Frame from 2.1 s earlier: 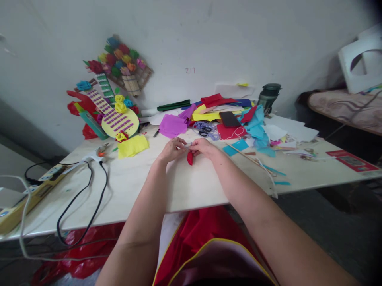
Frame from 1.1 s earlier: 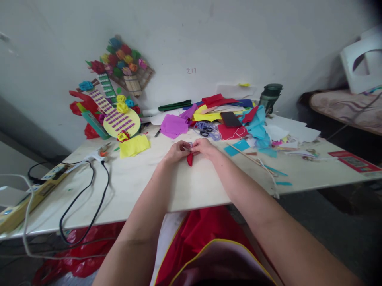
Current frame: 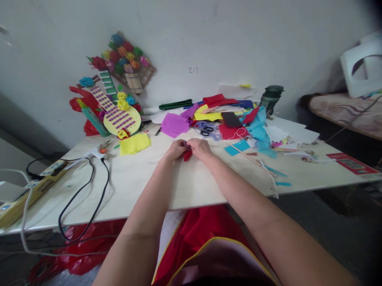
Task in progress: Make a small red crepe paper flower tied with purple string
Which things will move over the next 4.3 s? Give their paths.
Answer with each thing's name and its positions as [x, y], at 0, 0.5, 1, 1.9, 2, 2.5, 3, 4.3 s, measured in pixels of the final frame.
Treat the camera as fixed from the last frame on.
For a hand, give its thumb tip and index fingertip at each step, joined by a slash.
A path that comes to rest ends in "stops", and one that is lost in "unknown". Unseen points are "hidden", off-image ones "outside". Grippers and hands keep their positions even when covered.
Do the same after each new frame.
folded red crepe paper: [187, 154] [187, 153] [187, 150] [193, 150] [193, 153] [193, 153] [194, 155] [194, 148]
left hand: [187, 150]/[188, 147] [189, 149]/[186, 144] [186, 148]/[183, 143] [187, 147]/[186, 144] [188, 144]/[187, 143] [189, 141]/[185, 144] [191, 142]/[189, 148] [190, 136]/[186, 142]
right hand: [191, 146]/[186, 147] [191, 145]/[187, 145] [192, 145]/[191, 144] [194, 141]/[193, 138] [194, 141]/[193, 138] [195, 140]/[194, 136] [195, 143]/[192, 135] [197, 136]/[198, 132]

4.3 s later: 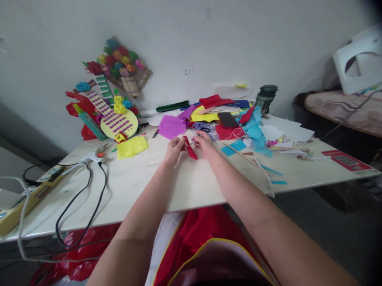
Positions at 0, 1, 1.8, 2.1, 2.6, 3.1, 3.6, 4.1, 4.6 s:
folded red crepe paper: [190, 149] [185, 138] [185, 142] [183, 142] [182, 143] [183, 142] [181, 144] [182, 143] [180, 138]
piece of light purple string: [189, 142] [182, 144] [184, 142] stops
left hand: [186, 138]/[183, 144] [178, 140]/[174, 134] [184, 145]/[184, 146] [184, 140]/[182, 146] [182, 137]/[180, 146] [176, 134]/[181, 142] [179, 137]/[181, 142] [178, 136]/[176, 144] [180, 141]/[181, 140]
right hand: [193, 137]/[195, 133] [185, 144]/[186, 142] unknown

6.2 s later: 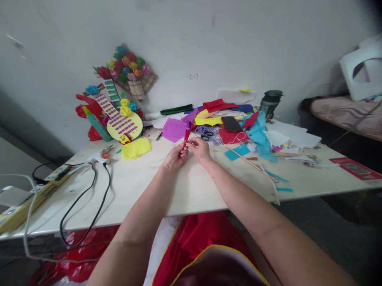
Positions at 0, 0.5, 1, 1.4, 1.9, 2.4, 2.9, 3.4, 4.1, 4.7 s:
folded red crepe paper: [186, 139] [186, 138] [186, 138] [186, 138] [189, 137] [188, 137] [188, 137] [187, 137] [186, 139] [190, 148]

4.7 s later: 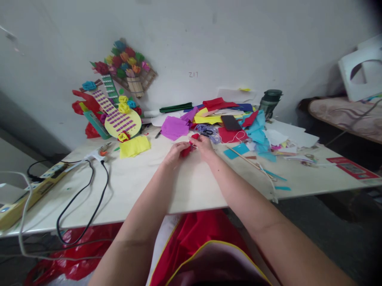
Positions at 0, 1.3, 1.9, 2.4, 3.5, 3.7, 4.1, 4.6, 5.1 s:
right hand: [190, 137]/[192, 140] [188, 138]/[189, 144] [187, 141]/[187, 147] [187, 142]/[187, 147] [187, 140]/[189, 146] stops

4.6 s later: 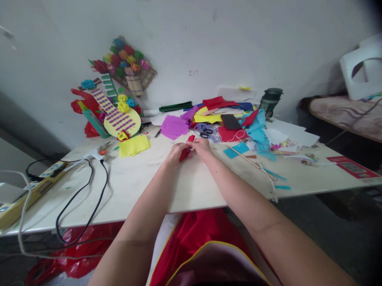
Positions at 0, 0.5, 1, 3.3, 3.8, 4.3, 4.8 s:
folded red crepe paper: [187, 149] [187, 149] [188, 148] [191, 143] [188, 142] [189, 140] [192, 138]
left hand: [189, 146]/[191, 147] [188, 148]/[190, 149] [190, 147]/[190, 148] [189, 148]/[191, 149] [182, 139]/[183, 136] [179, 137]/[182, 144] [188, 139]/[189, 145]
right hand: [185, 139]/[190, 146] [186, 142]/[189, 148] [189, 140]/[191, 145] [190, 140]/[191, 145] [191, 138]/[191, 140] [193, 135]/[194, 137] [195, 135]/[196, 136]

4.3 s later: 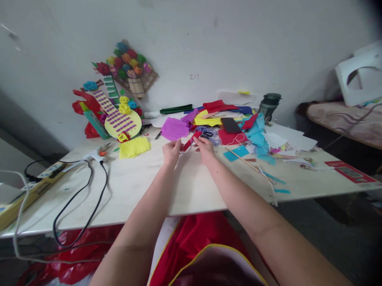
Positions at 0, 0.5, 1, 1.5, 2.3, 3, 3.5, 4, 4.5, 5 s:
folded red crepe paper: [190, 142] [193, 140] [185, 140] [184, 141] [185, 140] [180, 141] [181, 142] stops
black-handled scissors: [206, 135] [206, 135] [206, 135] [206, 135] [206, 135] [206, 135] [206, 135] [202, 133] [206, 128] [193, 141]
left hand: [180, 139]/[182, 146] [188, 141]/[189, 147] [188, 143]/[187, 144] [187, 141]/[184, 147] [188, 147]/[187, 147] [182, 139]/[185, 147] [182, 139]/[184, 146] [187, 140]/[188, 149] stops
right hand: [194, 137]/[194, 139] [196, 138]/[196, 138] [191, 142]/[191, 140] [188, 143]/[189, 144] [190, 143]/[190, 143] [187, 145]/[187, 145] [201, 136]/[197, 134] [204, 136]/[202, 133] [208, 132]/[207, 130] [189, 144]/[190, 136]

